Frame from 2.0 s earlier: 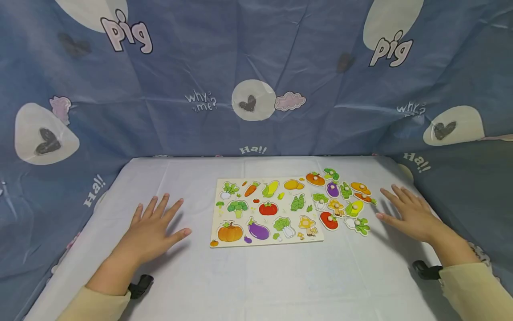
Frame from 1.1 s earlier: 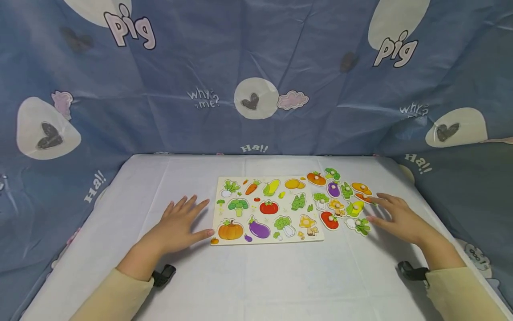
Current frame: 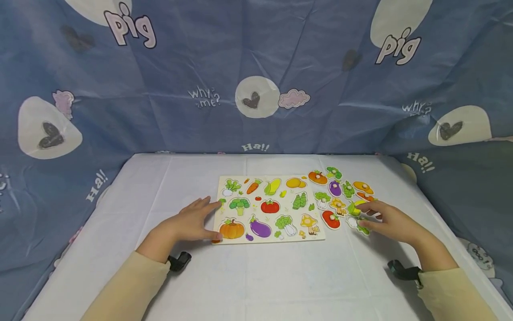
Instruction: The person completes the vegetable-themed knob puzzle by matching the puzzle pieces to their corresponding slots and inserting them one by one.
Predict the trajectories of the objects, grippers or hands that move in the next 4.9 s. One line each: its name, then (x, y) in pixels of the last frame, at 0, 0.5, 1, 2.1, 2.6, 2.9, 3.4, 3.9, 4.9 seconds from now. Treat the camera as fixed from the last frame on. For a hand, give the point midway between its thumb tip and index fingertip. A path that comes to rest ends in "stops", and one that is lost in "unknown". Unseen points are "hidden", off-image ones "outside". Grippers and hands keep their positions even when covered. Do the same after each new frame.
white radish puzzle piece: (358, 225) (358, 225) (358, 225) (356, 224) (357, 222) (351, 216) (330, 205) (306, 196) (255, 183)
right hand: (352, 217) (351, 224) (350, 225) (351, 224) (351, 220) (345, 214) (323, 203) (298, 193) (248, 181)

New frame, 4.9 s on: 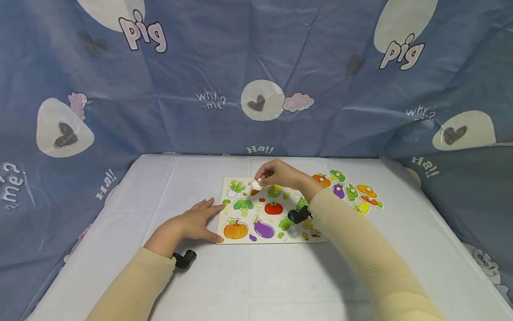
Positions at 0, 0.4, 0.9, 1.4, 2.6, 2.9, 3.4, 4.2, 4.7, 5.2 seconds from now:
white radish puzzle piece: (260, 185) (246, 186) (239, 189) stops
right hand: (252, 182) (240, 184) (232, 188) (229, 190) (228, 190) (228, 188) (240, 185) (269, 189) (292, 198) (314, 207)

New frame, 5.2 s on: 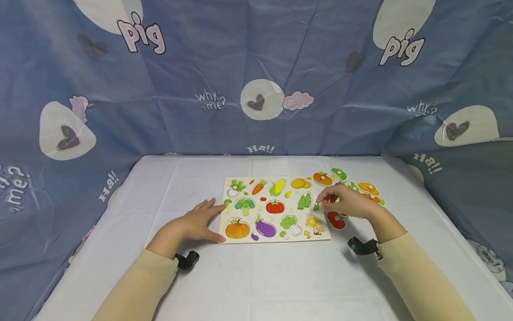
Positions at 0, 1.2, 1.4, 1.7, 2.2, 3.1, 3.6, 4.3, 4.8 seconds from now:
red tomato puzzle piece: (336, 220) (336, 220) (336, 220) (336, 221) (335, 220) (328, 214) (309, 208) (285, 206) (275, 206)
right hand: (315, 206) (329, 218) (330, 220) (329, 220) (330, 219) (323, 213) (304, 208) (280, 205) (269, 206)

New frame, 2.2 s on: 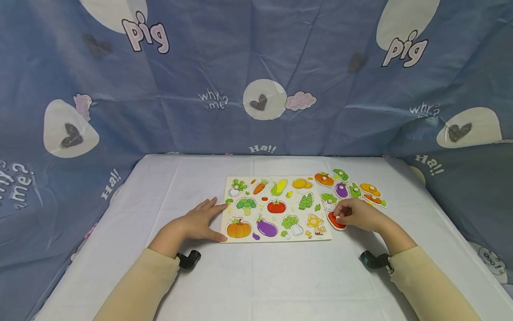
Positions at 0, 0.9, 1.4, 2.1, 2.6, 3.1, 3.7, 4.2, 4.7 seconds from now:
red tomato puzzle piece: (337, 220) (330, 214) (310, 208) (286, 206) (276, 206) stops
right hand: (331, 219) (325, 213) (306, 208) (281, 205) (271, 206) (269, 207) (270, 208) (269, 208) (273, 204)

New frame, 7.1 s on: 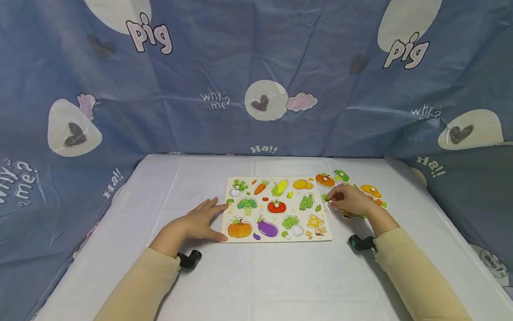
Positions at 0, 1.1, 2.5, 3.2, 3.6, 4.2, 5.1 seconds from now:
green and white cabbage puzzle piece: (329, 203) (328, 203) (310, 210) (298, 220) (293, 224) stops
right hand: (322, 203) (323, 203) (306, 212) (294, 221) (290, 225) stops

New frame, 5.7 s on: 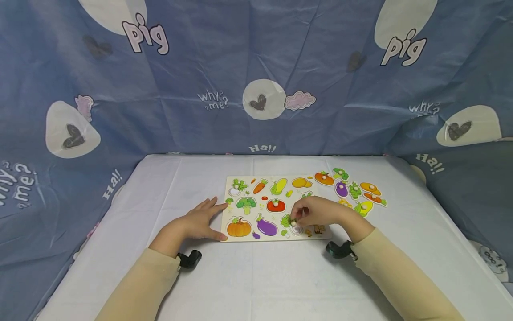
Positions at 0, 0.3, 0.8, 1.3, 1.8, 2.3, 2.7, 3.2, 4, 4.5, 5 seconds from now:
yellow mushroom puzzle piece: (345, 203) (345, 203) (345, 203) (345, 203) (345, 203) (345, 203) (345, 203) (343, 207) (342, 207) (339, 209) (331, 212)
right hand: (290, 223) (296, 221) (309, 217) (323, 214) (336, 211) (339, 209) (337, 207) (336, 207) (336, 208) (334, 208) (325, 212)

